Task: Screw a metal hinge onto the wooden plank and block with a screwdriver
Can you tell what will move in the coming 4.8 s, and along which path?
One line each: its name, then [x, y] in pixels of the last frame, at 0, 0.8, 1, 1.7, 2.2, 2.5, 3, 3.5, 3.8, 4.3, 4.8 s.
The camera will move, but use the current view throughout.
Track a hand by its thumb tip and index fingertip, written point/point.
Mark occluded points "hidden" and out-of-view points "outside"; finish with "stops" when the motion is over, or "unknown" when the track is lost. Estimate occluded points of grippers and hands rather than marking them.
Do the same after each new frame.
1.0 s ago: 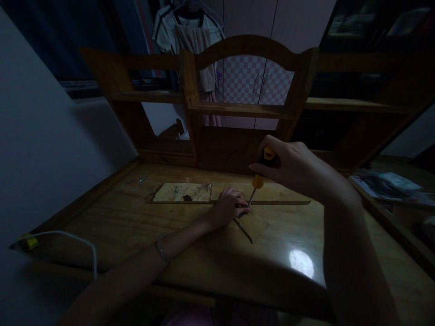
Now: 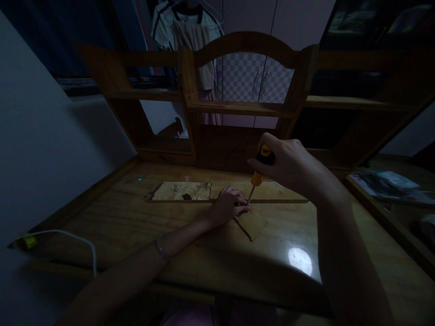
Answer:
left hand: [251, 211]/[249, 207] [251, 211]/[249, 207] [251, 211]/[248, 207] [251, 211]/[249, 207] [251, 211]/[249, 207] [251, 210]/[249, 207] [251, 211]/[249, 207] [247, 213]/[249, 206] stops
right hand: [254, 161]/[263, 156] [256, 168]/[252, 153] [251, 166]/[251, 154] [256, 166]/[246, 148] [252, 162]/[250, 154] stops

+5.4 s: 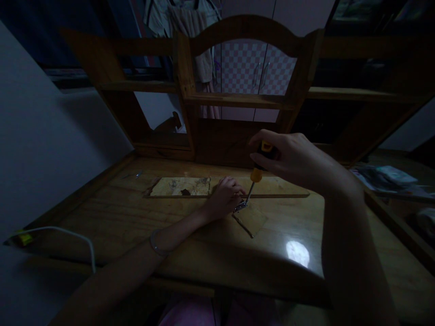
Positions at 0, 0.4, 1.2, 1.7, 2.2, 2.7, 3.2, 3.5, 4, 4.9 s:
left hand: [239, 195]/[246, 196] [240, 199]/[247, 199] [249, 207]/[249, 202] [248, 205]/[247, 203] [249, 205]/[246, 202] [250, 209]/[244, 203] [248, 202]/[242, 200] [245, 197]/[243, 197] [244, 194]/[245, 196] [251, 206]/[250, 204]

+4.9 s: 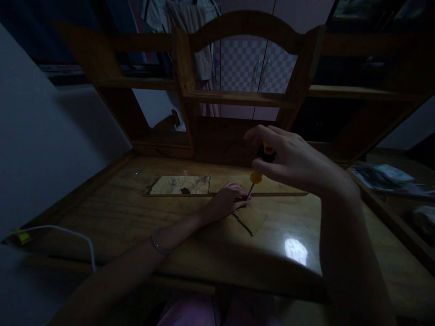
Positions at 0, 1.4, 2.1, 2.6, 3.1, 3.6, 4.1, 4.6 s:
yellow and black screwdriver: [258, 173] [258, 172] [257, 172] [256, 173] [256, 172] [257, 172] [259, 171] [261, 156]
left hand: [250, 205]/[250, 202] [250, 205]/[249, 201] [250, 204]/[249, 201] [249, 204]/[248, 201] [249, 204]/[248, 201] [249, 204]/[249, 201] [249, 205]/[248, 201] [249, 196]/[246, 195]
right hand: [256, 161]/[245, 143] [257, 159]/[243, 135] [253, 162]/[242, 141] [255, 164]/[241, 140] [256, 164]/[247, 147] [257, 161]/[250, 150] [262, 160]/[250, 148] [267, 144]/[256, 108]

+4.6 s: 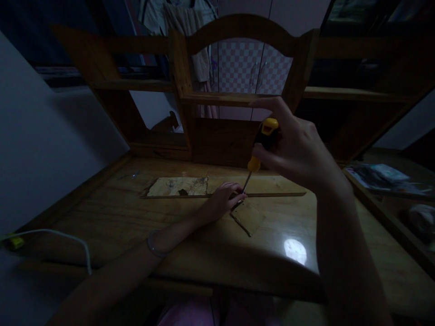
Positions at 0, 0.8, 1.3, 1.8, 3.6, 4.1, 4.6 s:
yellow and black screwdriver: [257, 158] [298, 134] [314, 132] [318, 132] [324, 123] [304, 109] [223, 153]
small wooden block: [249, 219] [249, 219] [249, 219] [249, 219] [249, 219] [241, 220] [167, 187]
left hand: [247, 197]/[244, 195] [175, 162]/[178, 162] [131, 169]/[131, 169] unknown
right hand: [263, 146]/[252, 110] [305, 116]/[328, 60] [319, 111]/[353, 48] [325, 109]/[361, 45] [341, 101]/[372, 52] [345, 111]/[356, 115] [235, 162]/[235, 157]

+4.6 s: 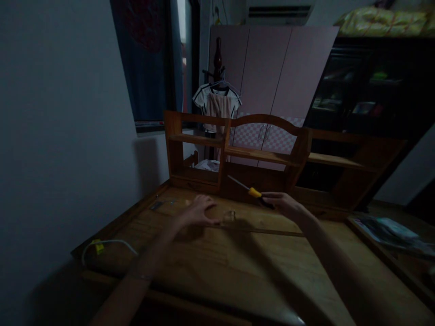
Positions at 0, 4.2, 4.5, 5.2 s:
yellow and black screwdriver: [253, 192] [195, 195] stops
right hand: [263, 200]/[261, 196] [316, 237]/[316, 225] [314, 239]/[312, 227] [311, 242]/[307, 230]

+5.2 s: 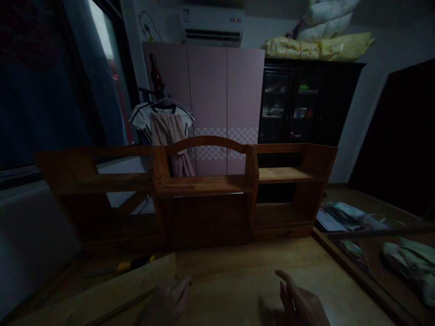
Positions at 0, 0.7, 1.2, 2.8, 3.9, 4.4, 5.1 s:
long worn wooden plank: [99, 299] [99, 299] hidden [209, 298] [207, 303] stops
left hand: [184, 285]/[192, 283] [177, 270]/[183, 262] unknown
right hand: [283, 291]/[276, 273] [285, 284]/[279, 274] [281, 283]/[274, 275] [301, 304]/[300, 300] [287, 294]/[284, 279] [242, 321]/[240, 309] outside/[238, 317]

